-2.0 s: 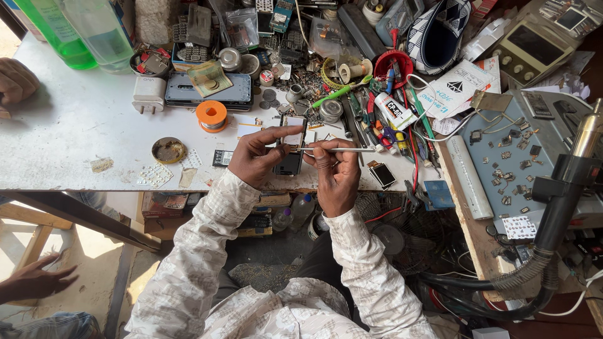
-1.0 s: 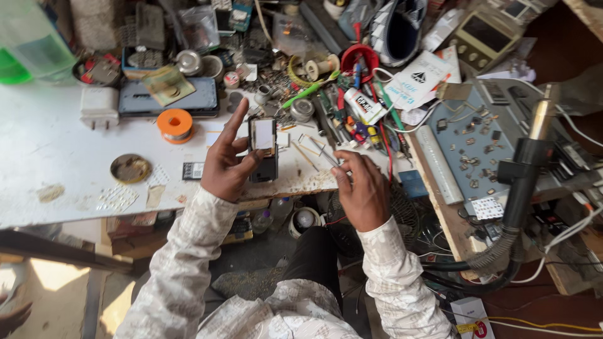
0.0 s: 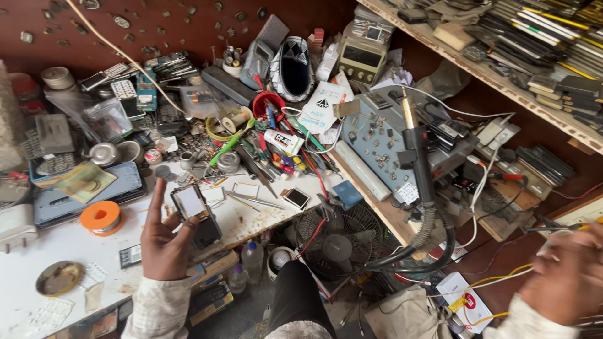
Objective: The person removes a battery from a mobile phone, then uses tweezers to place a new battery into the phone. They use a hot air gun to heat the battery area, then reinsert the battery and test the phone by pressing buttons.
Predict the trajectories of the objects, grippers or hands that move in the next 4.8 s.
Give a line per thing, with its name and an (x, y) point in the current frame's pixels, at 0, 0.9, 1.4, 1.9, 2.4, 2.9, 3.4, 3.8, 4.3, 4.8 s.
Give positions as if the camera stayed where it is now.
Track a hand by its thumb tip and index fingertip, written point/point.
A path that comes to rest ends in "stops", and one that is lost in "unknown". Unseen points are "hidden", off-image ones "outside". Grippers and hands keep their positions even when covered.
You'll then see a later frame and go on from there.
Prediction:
yellow soldering iron: (563, 226) outside (601, 238) (561, 243) (327, 235) (275, 246) (267, 245) (266, 249) stops
left hand: (202, 208)/(163, 160) (224, 213)/(196, 172) (204, 210)/(161, 161) (201, 213)/(157, 165) (196, 215)/(149, 169) (193, 219)/(151, 173) (195, 221)/(153, 178) (193, 225)/(152, 180) stops
right hand: (561, 234)/(580, 227) outside unknown

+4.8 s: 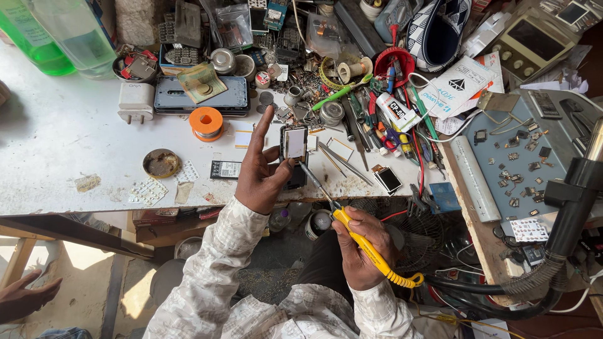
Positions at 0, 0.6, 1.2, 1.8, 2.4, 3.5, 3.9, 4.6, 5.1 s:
left hand: (285, 166)/(265, 108) (286, 166)/(264, 108) (286, 166)/(265, 109) (286, 164)/(265, 109) (287, 166)/(264, 108) (287, 165)/(265, 109) (287, 164)/(272, 113) (281, 162)/(280, 116) (279, 167)/(286, 117)

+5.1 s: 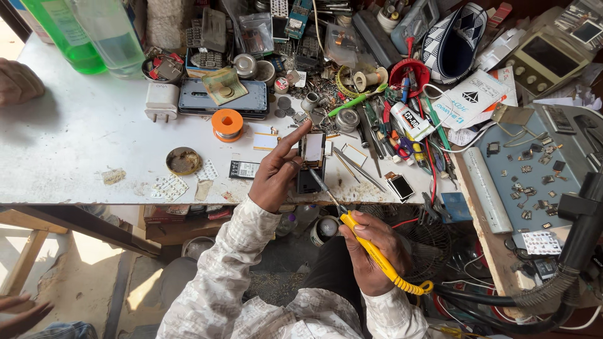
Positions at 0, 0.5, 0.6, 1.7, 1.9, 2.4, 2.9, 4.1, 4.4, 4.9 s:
left hand: (296, 170)/(305, 122) (297, 163)/(296, 120) (298, 161)/(300, 123) (296, 155)/(297, 125) stops

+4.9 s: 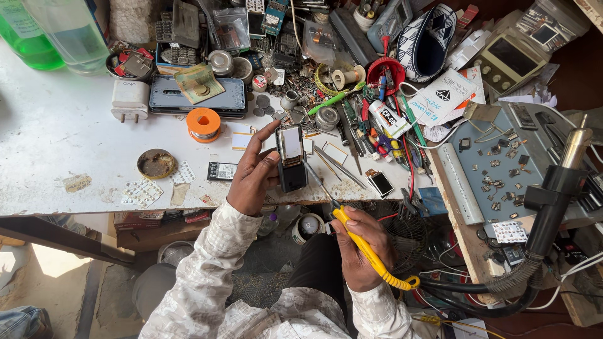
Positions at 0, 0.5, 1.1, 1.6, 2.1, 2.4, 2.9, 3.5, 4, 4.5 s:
yellow soldering iron: (343, 218) (348, 219) (336, 215) (333, 214) stops
right hand: (337, 226)/(355, 223) (342, 228)/(363, 224) (330, 225)/(350, 219) (326, 223)/(345, 217) stops

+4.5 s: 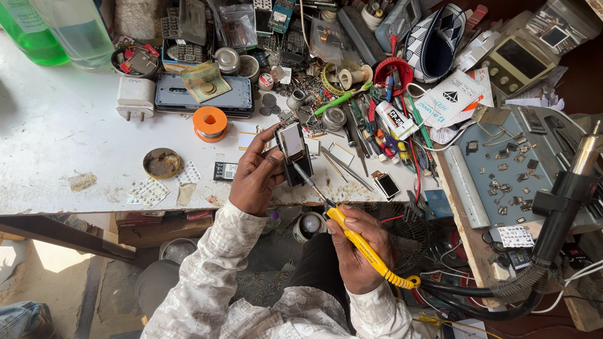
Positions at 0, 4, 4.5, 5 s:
opened black mobile phone: (294, 154) hidden hidden (307, 198)
yellow soldering iron: (338, 217) outside outside hidden
right hand: (330, 225)/(351, 219) outside outside unknown

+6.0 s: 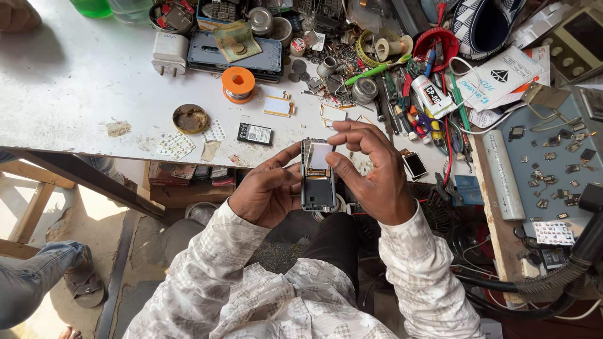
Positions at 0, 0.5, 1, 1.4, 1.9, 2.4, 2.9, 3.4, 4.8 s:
opened black mobile phone: (318, 175) (320, 197) (290, 206) (230, 203) (229, 175) (272, 179) (277, 179) (282, 181) (306, 137)
black phone battery with white label: (254, 134) (254, 134) (254, 134) (254, 134) (293, 150) (321, 157) (281, 171) (286, 169) hidden
left hand: (294, 173)/(308, 141) (311, 191)/(308, 157) (292, 233)/(275, 191) (230, 199)/(237, 185) (204, 159)/(238, 149) (250, 159)/(284, 156) (256, 159)/(290, 152) (263, 162)/(293, 154) (304, 155)/(284, 120)
right hand: (328, 159)/(335, 144) (343, 191)/(346, 161) (294, 202)/(296, 174) (253, 176)/(255, 129) (295, 160)/(298, 150) (316, 180)/(326, 138) (275, 199)/(285, 152) (285, 190)/(297, 153) (325, 165)/(333, 140)

